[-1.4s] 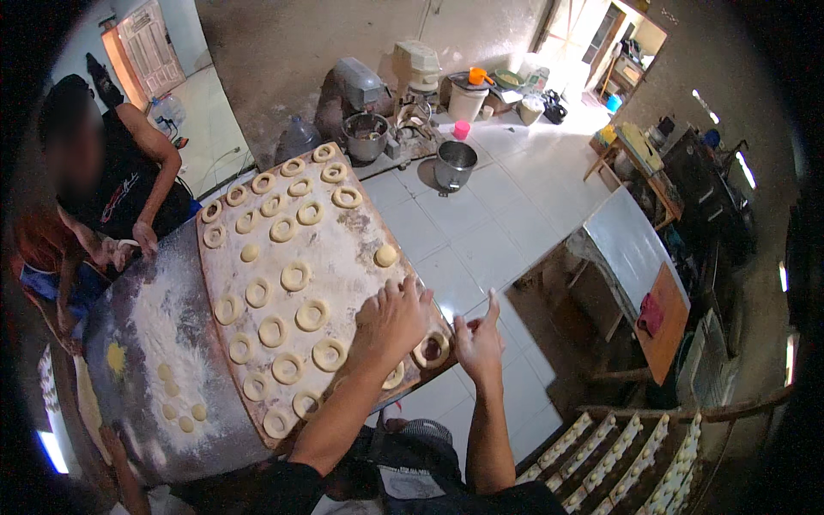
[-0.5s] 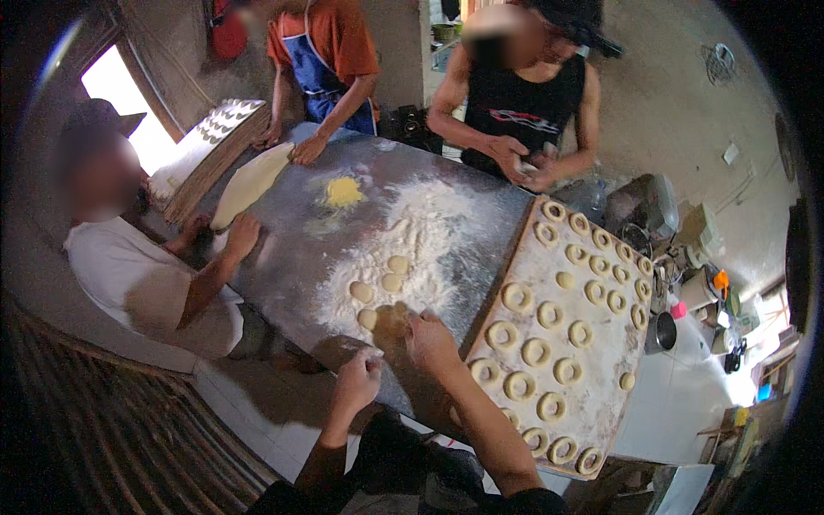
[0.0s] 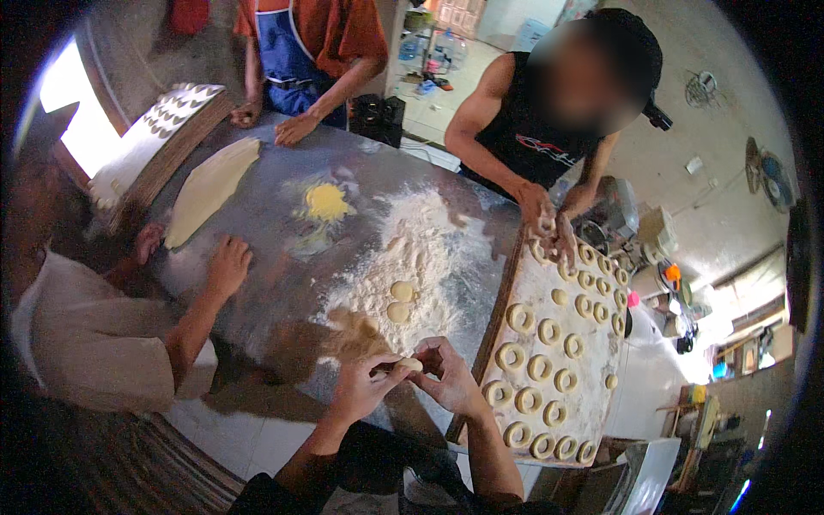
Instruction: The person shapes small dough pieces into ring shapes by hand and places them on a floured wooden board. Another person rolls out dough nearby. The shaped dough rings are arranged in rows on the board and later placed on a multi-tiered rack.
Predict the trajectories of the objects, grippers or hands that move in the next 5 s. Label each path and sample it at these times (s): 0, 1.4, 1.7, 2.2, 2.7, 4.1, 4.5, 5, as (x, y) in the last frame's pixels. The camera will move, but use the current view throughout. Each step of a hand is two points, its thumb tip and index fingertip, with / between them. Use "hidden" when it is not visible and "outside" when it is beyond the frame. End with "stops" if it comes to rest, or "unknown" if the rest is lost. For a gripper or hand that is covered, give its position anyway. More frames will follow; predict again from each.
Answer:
dough ring: (409, 366) (574, 413) (619, 421) (625, 425) (584, 419) (577, 416) stops
dough ring: hidden hidden hidden hidden hidden (408, 334) (404, 323) (441, 343)
left hand: (410, 375)/(399, 362) (548, 385)/(542, 375) (596, 394)/(592, 384) (602, 405)/(599, 399) (566, 411)/(577, 377) (405, 346)/(394, 336) (390, 326)/(388, 303) (433, 329)/(431, 316)
right hand: (414, 378)/(420, 350) (567, 397)/(564, 377) (630, 413)/(618, 391) (633, 422)/(627, 393) (567, 413)/(600, 394) (411, 344)/(420, 332) (404, 311)/(423, 282) (432, 345)/(455, 302)

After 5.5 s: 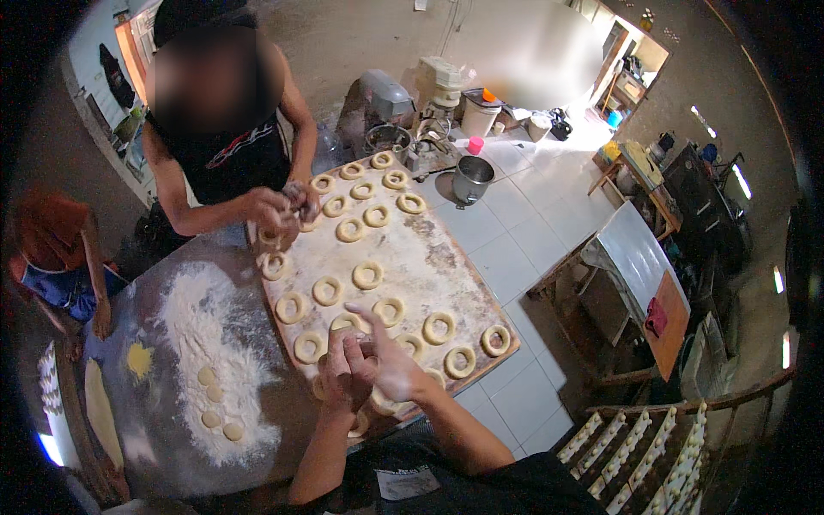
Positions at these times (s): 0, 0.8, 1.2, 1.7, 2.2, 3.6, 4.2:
dough ring: (366, 353) (496, 302) (475, 303) (472, 308) hidden (480, 309) (480, 309)
left hand: (348, 338)/(349, 332) (496, 271)/(485, 265) (472, 312)/(458, 274) (453, 313)/(441, 267) (427, 316)/(440, 272) (282, 398)/(269, 383) (233, 443)/(230, 437)
right hand: (363, 339)/(351, 326) (512, 272)/(491, 262) (478, 305)/(496, 272) (463, 317)/(481, 275) (450, 319)/(467, 282) (295, 386)/(288, 369) (233, 436)/(221, 413)

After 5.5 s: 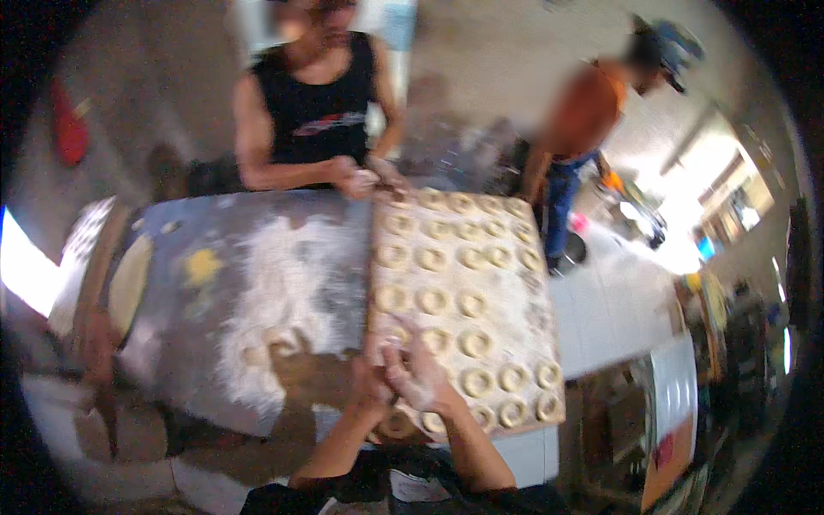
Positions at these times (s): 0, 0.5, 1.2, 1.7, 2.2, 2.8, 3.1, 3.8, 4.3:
dough ring: (391, 353) (520, 345) (512, 340) hidden hidden (508, 343) stops
dough ring: hidden hidden hidden hidden (259, 381) (239, 356) (264, 347) (469, 333) (561, 337)
left hand: (391, 345)/(389, 340) (504, 317)/(502, 312) (511, 313)/(493, 293) (501, 335)/(495, 310) (263, 379)/(259, 376) (244, 366)/(233, 355) (260, 347)/(242, 323) (466, 319)/(464, 314) (550, 308)/(545, 308)
right hand: (386, 361)/(399, 320) (520, 323)/(513, 313) (514, 327)/(543, 314) (507, 334)/(529, 311) (258, 350)/(251, 333) (252, 337)/(248, 308) (274, 342)/(267, 321) (498, 318)/(480, 296) (596, 317)/(578, 303)

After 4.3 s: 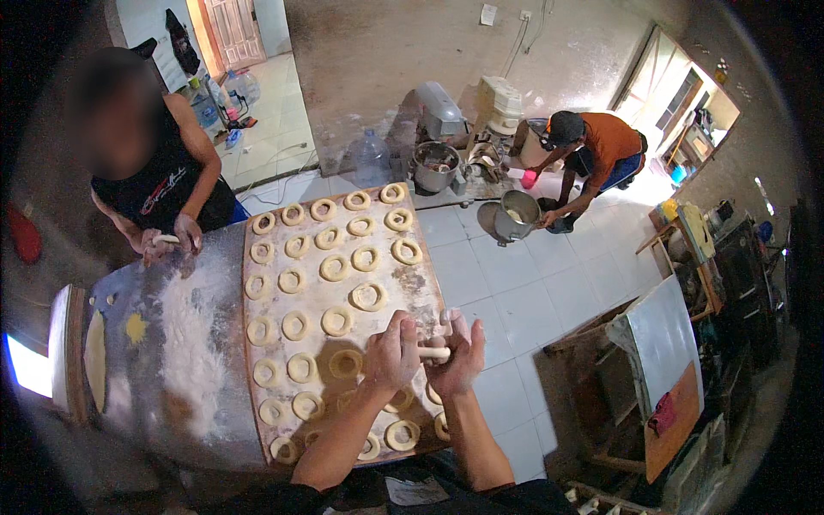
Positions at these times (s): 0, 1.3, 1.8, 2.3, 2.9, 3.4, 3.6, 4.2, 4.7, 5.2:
floured wooden board: (345, 315) (345, 315) (345, 315) (349, 336) (344, 334) (351, 333) (405, 345) (716, 309) (480, 458) outside
dough ring: (444, 426) (444, 426) (444, 426) (444, 426) (460, 433) (491, 412) (581, 392) (667, 404) (720, 405) (599, 507)
dough ring: (398, 398) (398, 398) (398, 398) (398, 398) (401, 400) (427, 392) (515, 385) (618, 413) (695, 425) outside
dough ring: (436, 391) (436, 391) (436, 391) (436, 391) (452, 393) (475, 373) (557, 354) (651, 376) (719, 388) (566, 513)
dough ring: (386, 360) (386, 360) (386, 360) (386, 360) (389, 361) (406, 354) (483, 347) (578, 388) (671, 422) outside
dough ring: (434, 353) (428, 348) (430, 349) (430, 349) (435, 347) (447, 330) (519, 313) (611, 338) (702, 361) outside
left hand: (411, 320)/(413, 318) (419, 343)/(403, 305) (243, 445)/(236, 438) (259, 430)/(258, 429) (240, 424)/(230, 428) (264, 481)/(285, 445) outside/(345, 492) unknown
right hand: (477, 323)/(447, 309) (445, 352)/(475, 305) (492, 377)/(495, 374) (475, 403)/(482, 400) (495, 371)/(471, 387) (517, 349)/(490, 373) (598, 310)/(567, 340) (675, 394)/(633, 401) unknown

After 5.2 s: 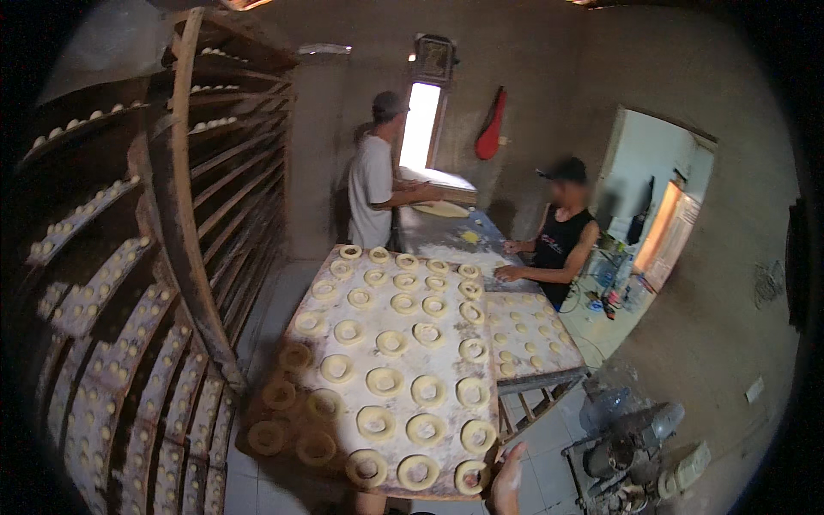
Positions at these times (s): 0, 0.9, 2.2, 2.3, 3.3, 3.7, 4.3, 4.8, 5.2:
floured wooden board: (393, 360) hidden (283, 383) (283, 383) (268, 406) (281, 417) (185, 446) (201, 451) (187, 439)
dough ring: (472, 478) hidden hidden hidden (436, 436) (466, 371) (405, 324) (368, 311) (334, 306)
dough ring: (426, 430) hidden (346, 447) (346, 447) (368, 425) (401, 393) (302, 376) (293, 362) (263, 362)
dough ring: (476, 436) hidden (385, 432) (385, 433) (403, 402) (430, 354) (362, 310) (344, 307) (304, 299)
dough ring: (427, 390) hidden (335, 411) (335, 411) (336, 395) (360, 378) (259, 369) (282, 365) (247, 359)
dough ring: (472, 391) hidden (370, 397) (370, 397) (364, 369) (386, 340) (311, 307) (326, 315) (281, 304)
right hand: (523, 442)/(493, 440) (391, 328)/(391, 324) (353, 323)/(355, 319) (354, 322)/(355, 318) (393, 388)/(383, 381) (397, 346)/(369, 343) (397, 311)/(357, 307) (396, 309)/(355, 301) (365, 302)/(324, 300)

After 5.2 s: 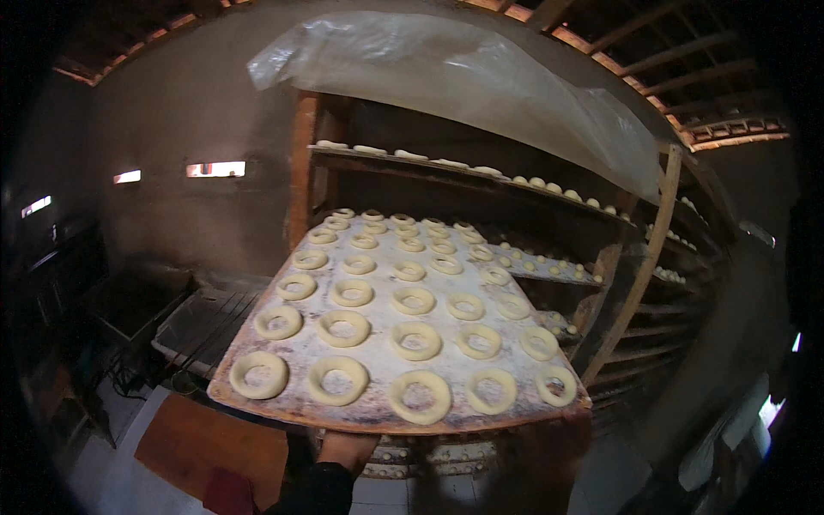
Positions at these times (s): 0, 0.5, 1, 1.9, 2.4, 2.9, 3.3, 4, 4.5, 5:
floured wooden board: (406, 306) (408, 305) (401, 307) (396, 296) (399, 287) (421, 249) hidden hidden hidden hidden
dough ring: (556, 385) (524, 384) (543, 363) (530, 340) (516, 326) hidden hidden hidden hidden hidden
dough ring: (478, 340) (457, 337) (478, 333) (468, 317) (459, 307) hidden hidden hidden hidden hidden
dough ring: (538, 342) (518, 341) (532, 335) (519, 320) (508, 309) hidden hidden hidden hidden hidden
left hand: (380, 423)/(378, 408) (371, 398)/(362, 377) (255, 378)/(272, 349) (281, 338)/(297, 321) (277, 323)/(295, 317) (350, 354)/(358, 338) outside unknown
right hand: (575, 408)/(558, 377) (541, 403)/(522, 378) (543, 373)/(526, 350) (530, 342)/(513, 326) (516, 331)/(499, 317) (437, 409)/(431, 392) outside unknown

